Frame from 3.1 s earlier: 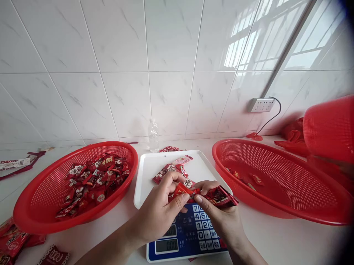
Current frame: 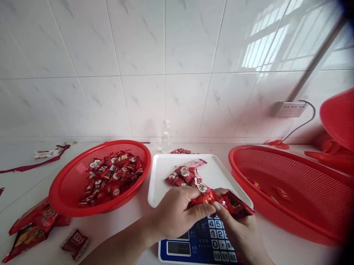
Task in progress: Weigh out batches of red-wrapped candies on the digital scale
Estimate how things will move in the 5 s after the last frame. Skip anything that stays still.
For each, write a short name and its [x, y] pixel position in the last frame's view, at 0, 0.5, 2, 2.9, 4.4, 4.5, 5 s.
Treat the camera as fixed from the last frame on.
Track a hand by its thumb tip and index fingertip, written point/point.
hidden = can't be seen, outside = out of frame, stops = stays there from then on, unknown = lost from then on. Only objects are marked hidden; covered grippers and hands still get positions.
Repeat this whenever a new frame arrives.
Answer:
bunch of dark red wrapped candies: [233, 204] [230, 204] [238, 202] [225, 222] [143, 186] stops
orange-red wrapped candy: [206, 199] [212, 207] [217, 199] [203, 214] [136, 206] [136, 207] [133, 210]
handful of red and white candies: [192, 178] [192, 178] [192, 178] [192, 178] [187, 174] [190, 169] [253, 161]
left hand: [218, 210]/[202, 215] [221, 217]/[214, 219] [125, 193]/[125, 197] [130, 180]/[129, 185] [143, 182]/[148, 183] [143, 181]/[148, 183] [142, 185]/[148, 186]
right hand: [211, 200]/[212, 197] [217, 214]/[208, 197] [218, 195]/[216, 214] [203, 216]/[201, 211] [192, 179]/[182, 173] [195, 172]/[187, 169] [258, 158]/[252, 158]

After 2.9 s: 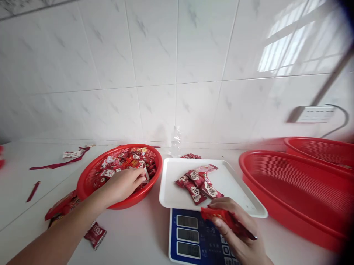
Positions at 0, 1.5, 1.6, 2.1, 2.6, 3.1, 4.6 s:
bunch of dark red wrapped candies: [235, 223] [156, 184] [156, 184] [156, 186] [156, 185] [157, 185] [162, 188]
orange-red wrapped candy: [213, 214] [150, 201] [149, 202] [147, 204] [149, 203] [149, 204] [153, 208]
handful of red and white candies: [204, 183] [198, 178] [201, 174] [270, 170] [342, 230] stops
handful of red and pink candy packets: [191, 185] [191, 185] [191, 185] [191, 185] [190, 181] [182, 178] [282, 180]
left hand: [144, 178]/[143, 184] [156, 180]/[160, 182] [156, 180]/[160, 183] [156, 183]/[160, 185] [156, 181]/[160, 185] [157, 181]/[160, 186] [162, 183]/[165, 190]
right hand: [213, 216]/[210, 211] [202, 182]/[192, 176] [205, 176]/[197, 172] [273, 165]/[268, 165] [193, 182]/[194, 166] [178, 189]/[176, 179] [276, 163]/[288, 170]

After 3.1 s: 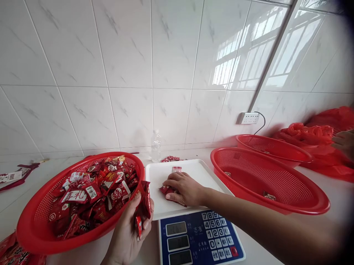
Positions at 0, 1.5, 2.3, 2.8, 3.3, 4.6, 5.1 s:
bunch of dark red wrapped candies: [144, 200] [150, 202] [182, 196] [188, 185] [192, 183] [179, 184] [190, 180]
orange-red wrapped candy: [138, 226] [143, 230] [161, 199] hidden hidden [182, 176] [182, 176]
handful of red and pink candy packets: [170, 185] [243, 171] [251, 189] stops
left hand: [144, 196]/[147, 199] [151, 196]/[153, 203] [169, 200]/[167, 194] [188, 188]/[182, 174] [202, 199]/[192, 175] [167, 183]/[164, 169] [197, 186]/[191, 172]
right hand: [165, 198]/[161, 186] [237, 158]/[244, 161] [187, 190]/[185, 196] [199, 185]/[193, 177] [198, 190]/[190, 189] [199, 190]/[193, 188] [201, 189]/[194, 187]

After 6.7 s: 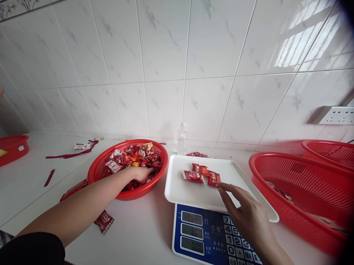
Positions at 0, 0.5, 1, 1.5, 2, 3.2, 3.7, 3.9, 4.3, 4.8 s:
handful of red candies with white labels: hidden hidden [146, 167] [160, 161] [218, 185] [229, 185] [227, 186] [227, 186] [227, 181] [227, 181]
orange-red wrapped candy: hidden hidden hidden hidden [192, 178] [197, 193] [193, 186] [193, 186] [192, 186] [213, 195]
left hand: [146, 185]/[158, 173] [142, 186]/[157, 173] [147, 173]/[152, 170] [162, 163]/[164, 157] [198, 170]/[202, 166] [211, 191]/[208, 164] [186, 174]/[193, 165] [186, 174]/[193, 167] [189, 176]/[191, 174] [204, 194]/[211, 193]
right hand: [222, 190]/[217, 187] [221, 189]/[216, 187] [223, 189]/[217, 187] [223, 189]/[217, 187] [225, 189]/[217, 186] [220, 195]/[212, 186] [217, 195]/[212, 186] [219, 195]/[213, 185] [218, 193]/[213, 184] [215, 200]/[209, 184]

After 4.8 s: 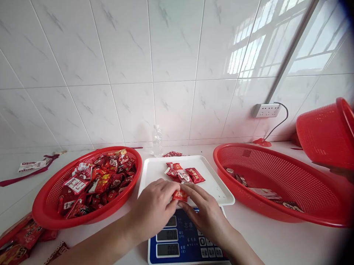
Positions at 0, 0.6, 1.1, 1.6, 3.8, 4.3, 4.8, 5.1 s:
handful of red candies with white labels: [182, 179] [182, 179] [184, 182] [189, 178] [175, 182] stops
orange-red wrapped candy: [180, 196] [201, 179] [208, 177] [212, 175] hidden hidden [202, 178] [202, 179]
left hand: [172, 196]/[178, 194] [174, 180]/[173, 177] [194, 193]/[190, 172] [202, 189]/[192, 168] [113, 203]/[115, 200] [111, 203]/[115, 200] [110, 204]/[114, 201] [112, 204]/[115, 204]
right hand: [181, 200]/[176, 186] [201, 184]/[200, 173] [207, 183]/[207, 172] [209, 182]/[209, 172] unknown

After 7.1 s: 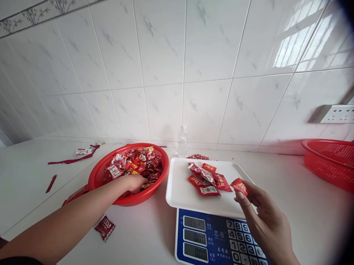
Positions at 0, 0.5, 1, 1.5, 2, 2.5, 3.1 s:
orange-red wrapped candy: [239, 187] [240, 188] [239, 187] [241, 186] [243, 186] [238, 191] [171, 188]
small white and red candy: hidden hidden [149, 171] [182, 171] [189, 168] [197, 165] [197, 165]
left hand: [136, 193]/[147, 188] [137, 182]/[143, 183] [151, 172]/[146, 170] [185, 172]/[182, 167] [215, 175]/[211, 164] [224, 190]/[221, 170] [173, 188]/[176, 182]
right hand: [237, 190]/[237, 183] [238, 192]/[238, 183] [237, 193]/[236, 183] [240, 192]/[239, 182] [241, 191]/[240, 181] [236, 197]/[235, 184] [230, 183]/[225, 170]

